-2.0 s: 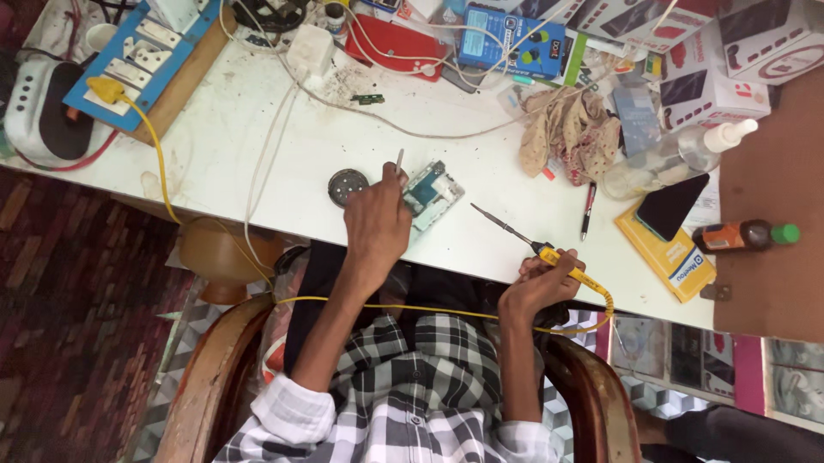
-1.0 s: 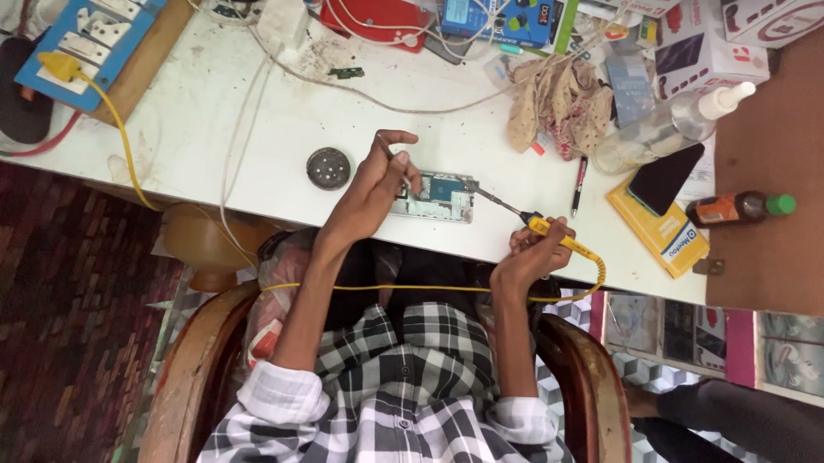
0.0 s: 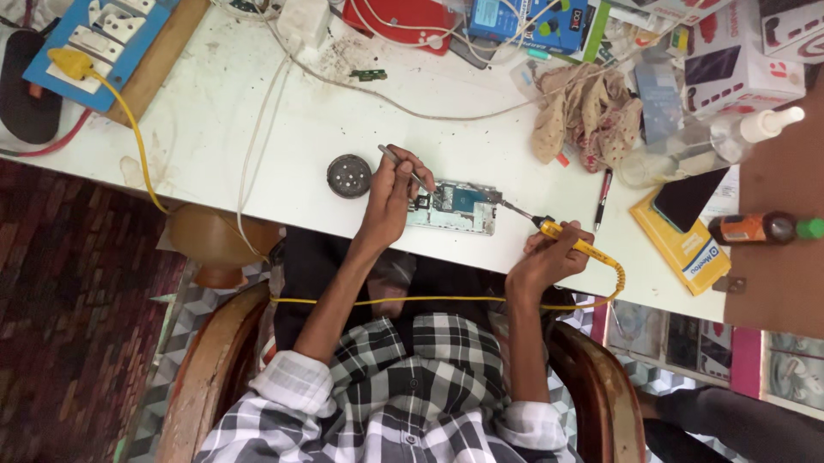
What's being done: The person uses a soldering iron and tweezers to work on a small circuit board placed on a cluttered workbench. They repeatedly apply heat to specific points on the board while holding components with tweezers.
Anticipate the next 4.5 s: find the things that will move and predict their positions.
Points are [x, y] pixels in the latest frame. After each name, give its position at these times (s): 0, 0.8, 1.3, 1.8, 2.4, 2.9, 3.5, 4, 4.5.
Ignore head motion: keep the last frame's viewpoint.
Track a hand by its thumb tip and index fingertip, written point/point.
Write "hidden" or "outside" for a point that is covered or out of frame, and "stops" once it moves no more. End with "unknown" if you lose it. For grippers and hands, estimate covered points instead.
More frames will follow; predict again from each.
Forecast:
left hand: [406, 160]/[418, 171] [408, 163]/[419, 175] [412, 168]/[422, 179] [409, 166]/[419, 180] [408, 172]/[427, 191] stops

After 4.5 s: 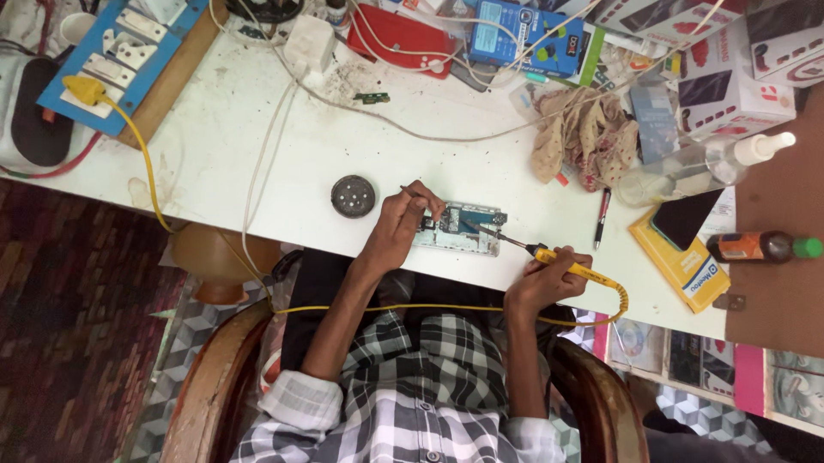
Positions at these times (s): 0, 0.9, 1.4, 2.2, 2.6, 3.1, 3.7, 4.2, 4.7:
right hand: [572, 247]/[560, 259] [570, 245]/[558, 259] [567, 239]/[559, 254] [563, 237]/[555, 251] [560, 240]/[551, 252] [563, 237]/[552, 248] stops

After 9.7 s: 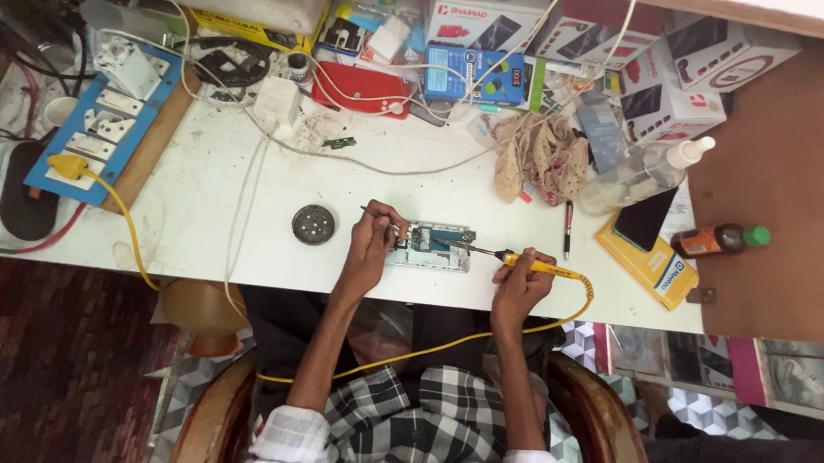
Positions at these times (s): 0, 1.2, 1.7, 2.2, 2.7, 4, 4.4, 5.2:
left hand: [387, 215]/[397, 224] [378, 207]/[393, 222] [384, 213]/[402, 225] [393, 218]/[405, 231] stops

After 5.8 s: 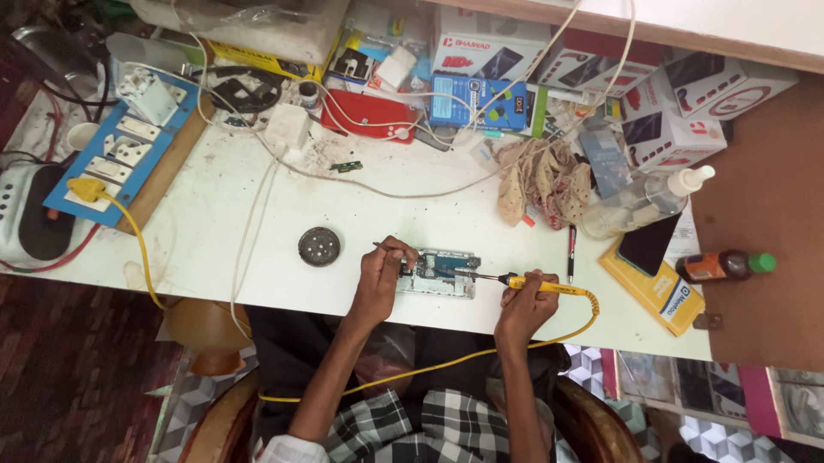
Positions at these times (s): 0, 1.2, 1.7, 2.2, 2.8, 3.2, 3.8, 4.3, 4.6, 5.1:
left hand: [398, 245]/[410, 260] [397, 243]/[410, 257] [396, 241]/[411, 258] [392, 241]/[405, 259] [390, 237]/[408, 250] [395, 243]/[412, 261] [411, 247]/[421, 255] [402, 249]/[418, 261] [406, 240]/[425, 251] [403, 240]/[419, 249]
right hand: [538, 270]/[529, 282] [541, 265]/[527, 275] [525, 283]/[520, 294] [529, 271]/[529, 287] [527, 267]/[525, 281] [531, 266]/[528, 282] [531, 268]/[528, 283] [530, 270]/[527, 285] [531, 277]/[529, 292] [531, 278]/[529, 292]

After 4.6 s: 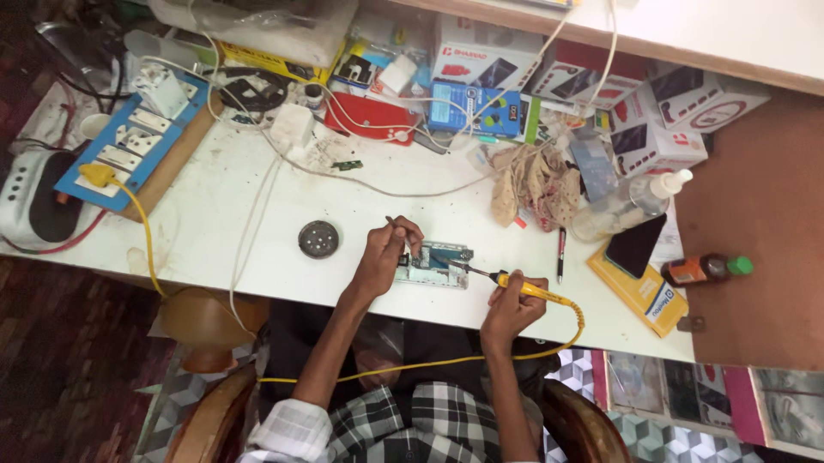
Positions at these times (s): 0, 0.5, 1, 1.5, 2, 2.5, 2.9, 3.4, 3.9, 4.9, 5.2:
yellow soldering iron: [505, 279] [505, 280] [502, 282] [501, 277] [503, 273] [508, 275] [518, 284] [511, 290] [499, 288] stops
left hand: [401, 227]/[418, 241] [397, 228]/[413, 239] [401, 225]/[420, 217] [393, 224]/[403, 236] stops
right hand: [519, 270]/[517, 284] [519, 271]/[517, 284] [514, 272]/[515, 287] [515, 268]/[515, 283] [516, 266]/[514, 277] [523, 268]/[517, 273] [536, 277]/[520, 288] [526, 284]/[511, 293] [514, 282]/[508, 291] [501, 285]/[499, 296] [509, 284]/[504, 296]

